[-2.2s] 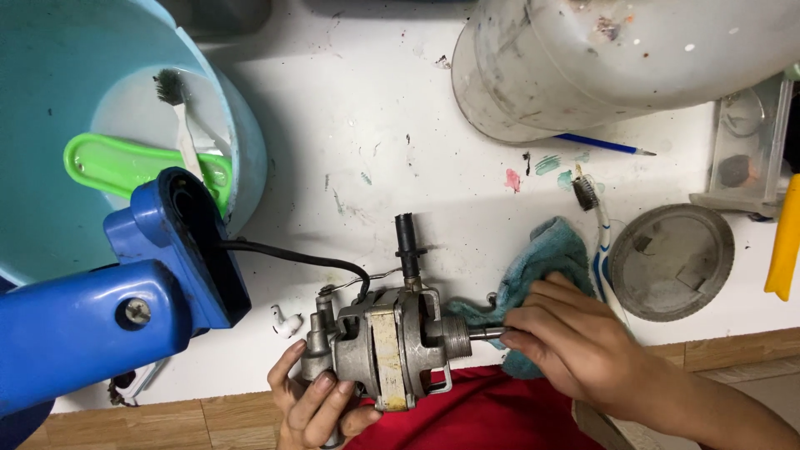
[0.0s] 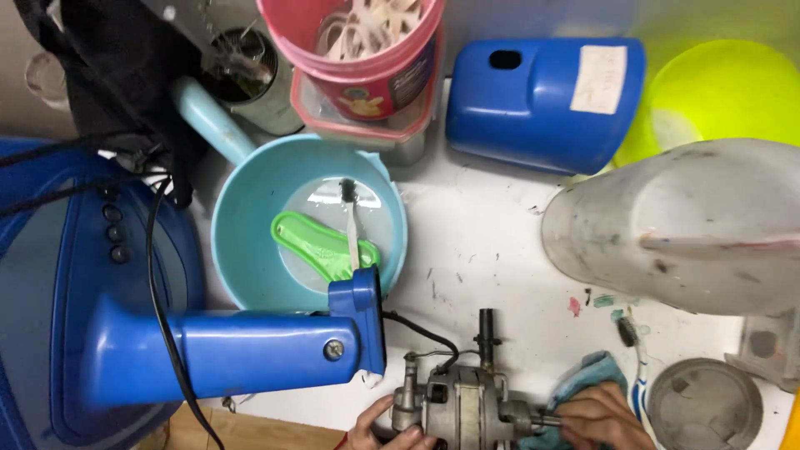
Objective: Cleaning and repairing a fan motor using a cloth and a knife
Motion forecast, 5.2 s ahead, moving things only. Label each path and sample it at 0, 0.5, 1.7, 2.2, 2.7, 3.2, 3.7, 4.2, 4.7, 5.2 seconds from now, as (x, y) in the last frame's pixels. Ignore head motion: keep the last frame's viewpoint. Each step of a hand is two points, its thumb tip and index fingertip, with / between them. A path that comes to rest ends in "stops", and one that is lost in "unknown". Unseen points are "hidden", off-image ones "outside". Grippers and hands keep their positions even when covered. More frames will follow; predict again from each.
gray metal fan motor: (465, 410) (452, 418) (464, 427) (462, 420) outside (479, 428) (488, 413) (478, 443) (503, 442) (510, 407)
left hand: (428, 439)/(432, 439) outside/(418, 446) (444, 449)/outside (439, 447)/outside outside (436, 439)/(465, 385) (465, 446)/(480, 393) outside/(439, 423) outside outside
right hand: (570, 426)/(560, 411) (580, 437)/(591, 442) (575, 447)/(578, 449) (563, 442)/(567, 437) outside (598, 431)/(583, 442) (604, 413)/(593, 429) (588, 440)/(587, 439) outside outside

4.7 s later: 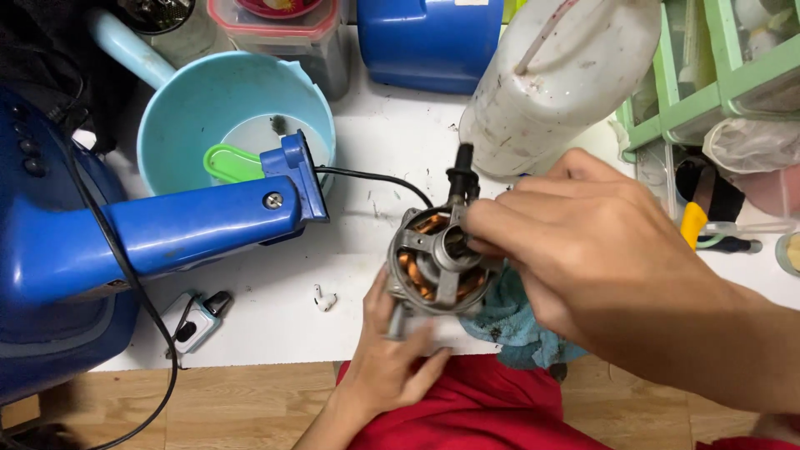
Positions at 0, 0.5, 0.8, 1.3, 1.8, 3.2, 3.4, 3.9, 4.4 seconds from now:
gray metal fan motor: (438, 260) (442, 235) (430, 235) (429, 236) (410, 247) (423, 267) (425, 276) (435, 268) (411, 290)
left hand: (446, 350)/(436, 314) (432, 327)/(433, 299) (467, 297)/(401, 242) (469, 286)/(398, 195) (460, 291)/(364, 211) (460, 312)/(369, 221) (458, 321)/(377, 227) (493, 316)/(370, 253) (449, 309)/(361, 257)
right hand: (547, 231)/(503, 256) (535, 226)/(489, 230) (492, 239)/(463, 228) (460, 252)/(450, 242) (442, 238)/(434, 241) (488, 292)/(486, 236) (467, 327)/(470, 240) (437, 317)/(474, 225) (456, 314)/(462, 274)

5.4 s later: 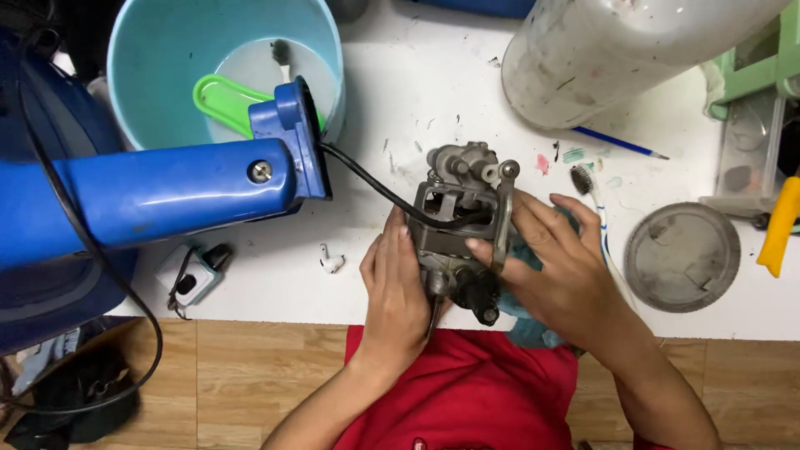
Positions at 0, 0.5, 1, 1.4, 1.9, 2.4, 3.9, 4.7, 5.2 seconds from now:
gray metal fan motor: (460, 231) (460, 221) (458, 208) (434, 210) (440, 236) (466, 218) (458, 240) (457, 247) (463, 243)
knife with yellow handle: (789, 202) (789, 202) (789, 202) (789, 202) (789, 202) (789, 202) (656, 409) (586, 323) (586, 330)
left hand: (452, 277)/(405, 232) (461, 319)/(413, 253) (451, 302)/(443, 277) (406, 311)/(385, 279) (394, 314)/(375, 297) (425, 311)/(392, 291) (424, 319)/(425, 297) (421, 328)/(424, 299) (439, 321)/(442, 317)
right hand: (493, 262)/(476, 243) (488, 268)/(474, 239) (483, 250)/(459, 232) (460, 267)/(442, 249) (456, 316)/(456, 296) (512, 295)/(505, 277) (721, 416)/(733, 418) (689, 355)/(654, 363) (676, 367)/(659, 370)

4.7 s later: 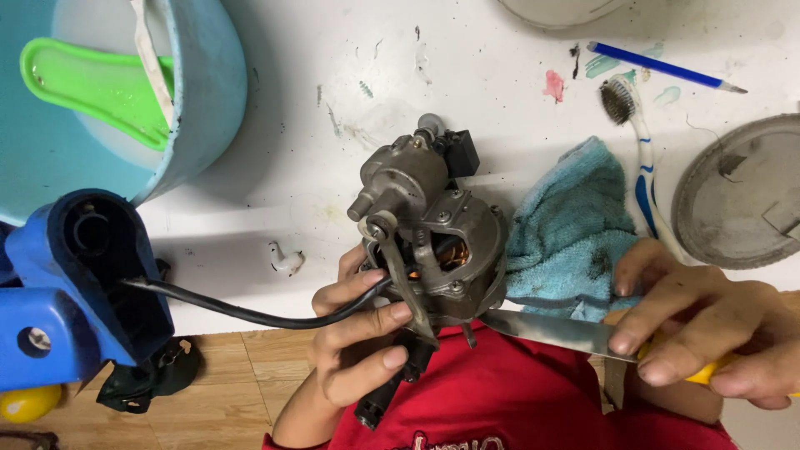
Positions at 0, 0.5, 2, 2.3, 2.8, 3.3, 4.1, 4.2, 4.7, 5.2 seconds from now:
knife with yellow handle: (619, 345) (617, 342) (621, 309) (596, 309) (602, 305) (541, 331) (577, 347) (570, 345) (559, 345) (485, 337)
left hand: (398, 352)/(395, 320) (417, 346)/(414, 356) (380, 342)/(373, 347) (381, 340)/(374, 351) (383, 340)/(373, 350) (385, 346)/(379, 346) (387, 344)/(382, 333) (389, 337)/(378, 342) (388, 343)/(381, 319) (391, 335)/(379, 337)
right hand: (779, 388)/(720, 397) (749, 386)/(725, 400) (776, 342)/(732, 327) (784, 338)/(752, 324) (789, 345)/(758, 337) (736, 428)/(711, 407) (738, 428)/outside (742, 442)/outside (716, 434)/outside (672, 432)/(658, 426)

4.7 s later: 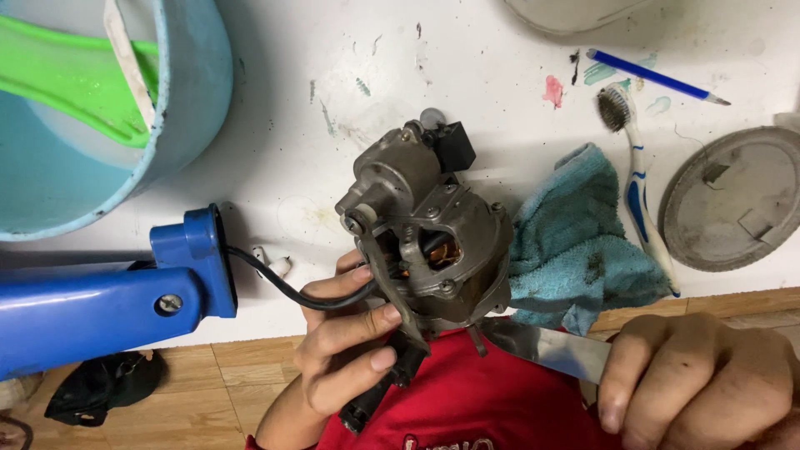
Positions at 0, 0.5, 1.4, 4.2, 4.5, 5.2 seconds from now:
knife with yellow handle: (594, 360) (532, 358) (614, 344) hidden (548, 413) (502, 411)
left hand: (390, 351)/(385, 327) (394, 344)/(385, 348) (392, 354)/(386, 351) (413, 345)/(402, 353) stops
right hand: (747, 446)/outside outside/(688, 439) (799, 407)/(723, 431) unknown

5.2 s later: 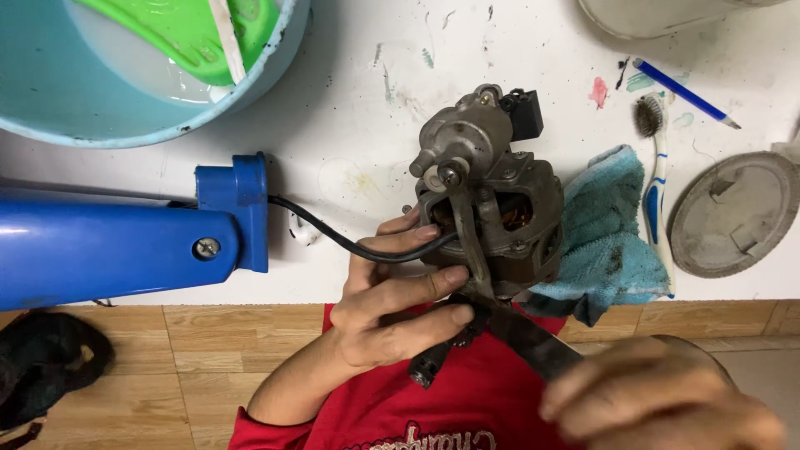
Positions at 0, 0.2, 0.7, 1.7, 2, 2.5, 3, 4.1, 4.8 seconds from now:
gray metal fan motor: (488, 206) (491, 205) (493, 206) (492, 200) (497, 200) (492, 203) (485, 202) (494, 208) (506, 189)
knife with yellow handle: (562, 365) (566, 366) (603, 355) (636, 318) (640, 324) (597, 373) (542, 382) (641, 369) (679, 302)
left hand: (461, 303)/(463, 311) (466, 307)/(465, 315) (461, 302)/(460, 309) (454, 301)/(457, 302) (456, 300)/(460, 300) (457, 301)/(457, 300) (463, 313)/(471, 308) (460, 311)/(478, 304) (455, 295)/(469, 296)
right hand: outside outside (712, 441)/outside outside/(720, 401) outside/(788, 412) (674, 396)/(667, 421) (544, 434)/(547, 435) outside outside/(796, 384)

